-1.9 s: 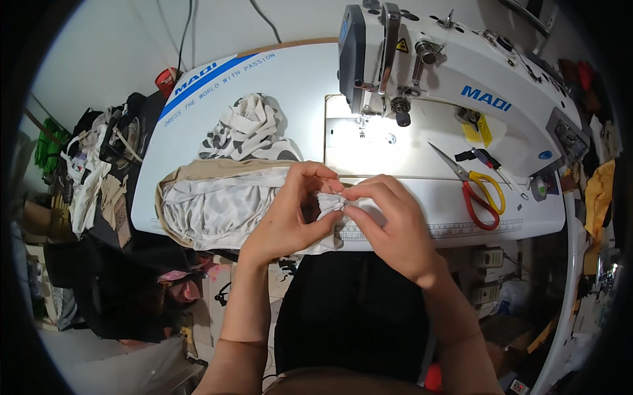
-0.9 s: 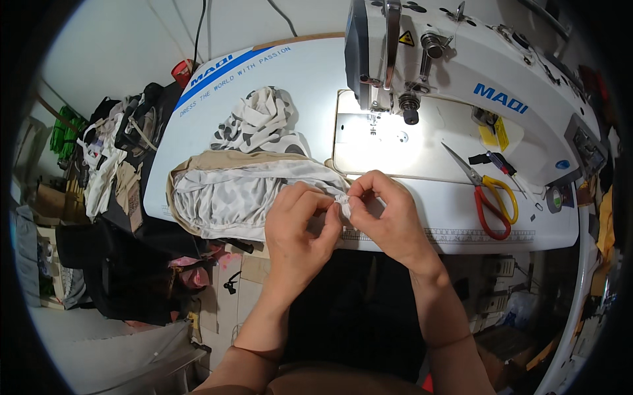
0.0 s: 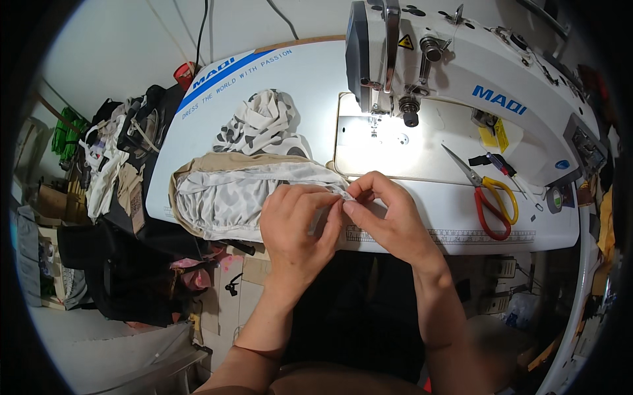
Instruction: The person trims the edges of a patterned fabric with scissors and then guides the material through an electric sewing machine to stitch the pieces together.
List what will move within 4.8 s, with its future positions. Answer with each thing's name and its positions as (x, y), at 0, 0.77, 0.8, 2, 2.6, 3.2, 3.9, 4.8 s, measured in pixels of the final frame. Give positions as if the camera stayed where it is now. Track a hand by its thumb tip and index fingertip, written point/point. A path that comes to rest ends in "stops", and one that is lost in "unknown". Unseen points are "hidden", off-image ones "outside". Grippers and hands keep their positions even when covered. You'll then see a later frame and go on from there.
scissors with red and yellow handles: (481, 185) (481, 185) (481, 185) (480, 188) (485, 193) (359, 257) stops
left hand: (334, 205)/(331, 199) (334, 203)/(335, 195) (335, 203)/(335, 195) (330, 189)/(329, 189) (327, 188)/(327, 188) (319, 180)/(322, 186) (315, 183)/(322, 183) (321, 189)/(323, 186)
right hand: (344, 207)/(350, 199) (350, 204)/(351, 199) (350, 204)/(351, 199) (483, 198)/(485, 186) (490, 227)/(500, 206) (383, 273)/(345, 257) (389, 266)/(340, 259) (391, 271)/(344, 260)

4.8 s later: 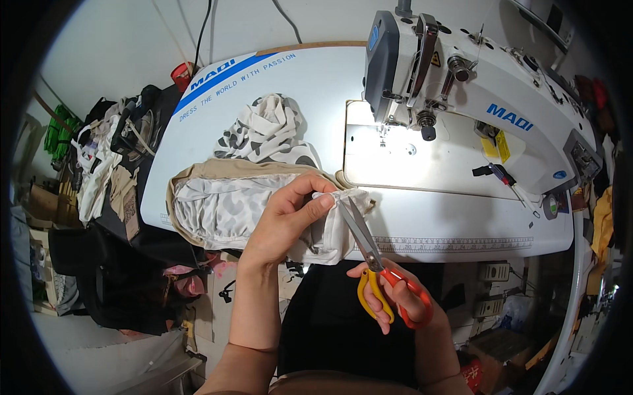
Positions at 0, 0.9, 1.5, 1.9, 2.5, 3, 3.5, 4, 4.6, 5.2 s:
scissors with red and yellow handles: (378, 268) (377, 266) (385, 267) (470, 225) (494, 199) stops
left hand: (331, 198)/(333, 195) (338, 208)/(337, 203) (342, 225)/(340, 221) (343, 218)/(342, 216) (339, 222)/(334, 212) (328, 231)/(324, 228) (326, 230)/(321, 228) (340, 225)/(334, 224) (339, 217)/(333, 216) (344, 212)/(341, 209)
right hand: (405, 280)/(353, 269) (406, 276)/(354, 267) (397, 277)/(366, 272) (459, 254)/(474, 217) (352, 232)/(360, 213) (350, 235)/(351, 227) (348, 234)/(355, 227) (351, 230)/(355, 225) (360, 219)/(363, 216) (508, 229)/(510, 216)

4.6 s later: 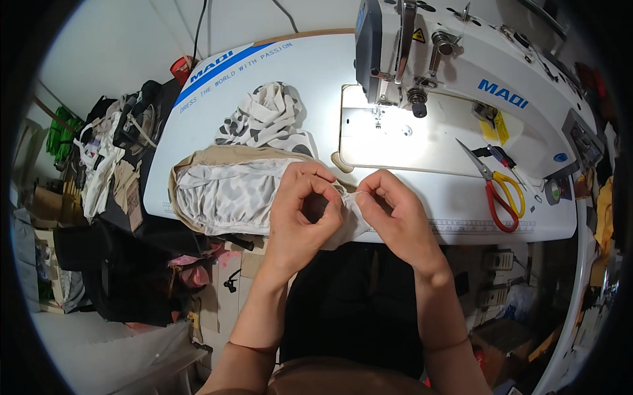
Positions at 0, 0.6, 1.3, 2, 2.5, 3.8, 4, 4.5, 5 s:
scissors with red and yellow handles: (492, 179) (490, 179) (417, 265) (395, 259) (396, 260) (411, 258) (412, 253) (407, 255) (406, 255)
left hand: (336, 198)/(330, 197) (341, 193)/(338, 190) (345, 194)/(342, 195) (349, 196)/(344, 196) (350, 196)/(345, 197) (351, 204)/(349, 202) stops
right hand: (357, 200)/(360, 197) (509, 213)/(511, 199) (416, 296)/(430, 273) (399, 286)/(402, 283) (391, 288)/(398, 285) (402, 286)/(423, 283) (409, 279)/(419, 282) stops

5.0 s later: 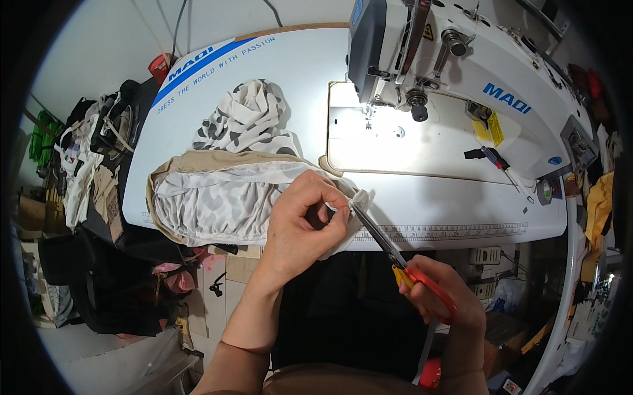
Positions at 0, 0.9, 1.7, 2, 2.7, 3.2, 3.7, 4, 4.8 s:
scissors with red and yellow handles: (403, 267) (472, 184) (471, 184) (471, 184) (471, 184) (469, 182) (465, 198) (405, 276) (393, 267)
left hand: (342, 214)/(340, 211) (333, 214)/(331, 212) (331, 218)/(326, 217) (326, 216)/(319, 215) (327, 217)/(321, 216) (336, 201)/(336, 201) (341, 201)/(341, 200) stops
right hand: (402, 291)/(410, 290) (478, 200)/(492, 184) (346, 206)/(345, 209) (331, 216)/(335, 213) (345, 216)/(349, 211) (483, 211)/(487, 197) (474, 231)/(491, 213) (396, 304)/(408, 282) (383, 289)/(394, 284)

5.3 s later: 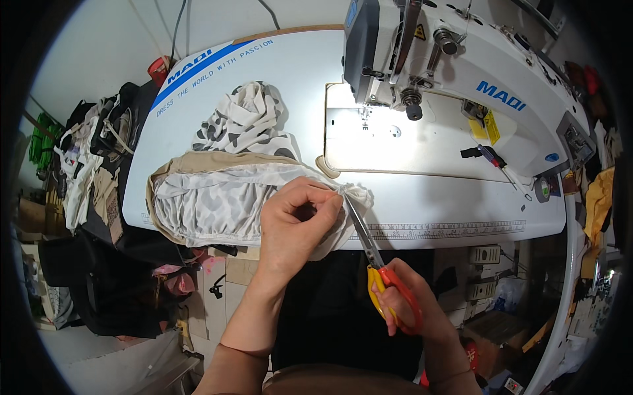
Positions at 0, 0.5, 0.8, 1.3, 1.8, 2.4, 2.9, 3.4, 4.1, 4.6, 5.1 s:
scissors with red and yellow handles: (379, 269) (486, 184) (485, 185) (485, 185) (485, 185) (485, 185) (481, 183) (459, 222) (396, 263) (392, 263) (456, 201)
left hand: (336, 202)/(336, 202) (331, 202)/(329, 202) (324, 213)/(321, 207) (316, 211)/(312, 211) (317, 206)/(315, 207) (324, 202)/(324, 206) (333, 200)/(333, 206) (332, 198)/(333, 202) (338, 198)/(338, 202) stops
right hand: (371, 291)/(382, 288) (490, 203)/(503, 191) (362, 223)/(377, 201) (341, 198)/(343, 198) (332, 210)/(332, 203) (347, 195)/(340, 197) (494, 212)/(497, 198) (452, 245)/(468, 227) (394, 297)/(399, 278) (386, 293)/(391, 279) (449, 229)/(469, 218)

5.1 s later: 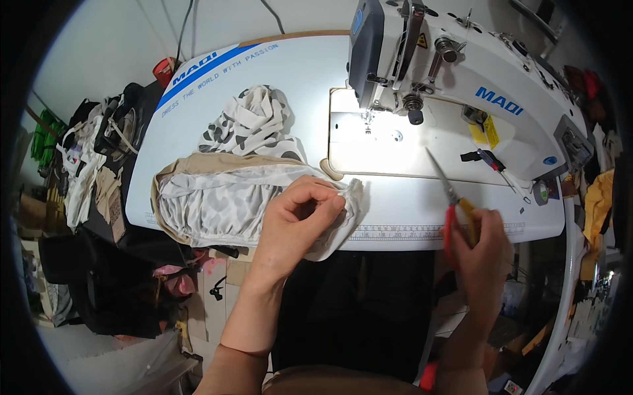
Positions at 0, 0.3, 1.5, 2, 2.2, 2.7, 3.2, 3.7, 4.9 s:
scissors with red and yellow handles: (456, 203) (476, 190) (476, 190) (476, 190) (476, 190) (476, 190) (476, 190) (474, 187) (388, 264)
left hand: (340, 201)/(338, 206) (338, 216)/(335, 214) (322, 212)/(315, 209) (321, 209)/(312, 208) (322, 206)/(316, 207) (320, 206)/(318, 203) (322, 213)/(318, 211) (328, 205)/(326, 204) (333, 202)/(332, 201)
right hand: (449, 231)/(468, 220) (449, 204)/(464, 180) (339, 200)/(334, 204) (343, 192)/(337, 195) (340, 197)/(334, 196) (346, 199)/(343, 198) (342, 203)/(343, 206) (488, 211)/(489, 201) (405, 290)/(373, 264)

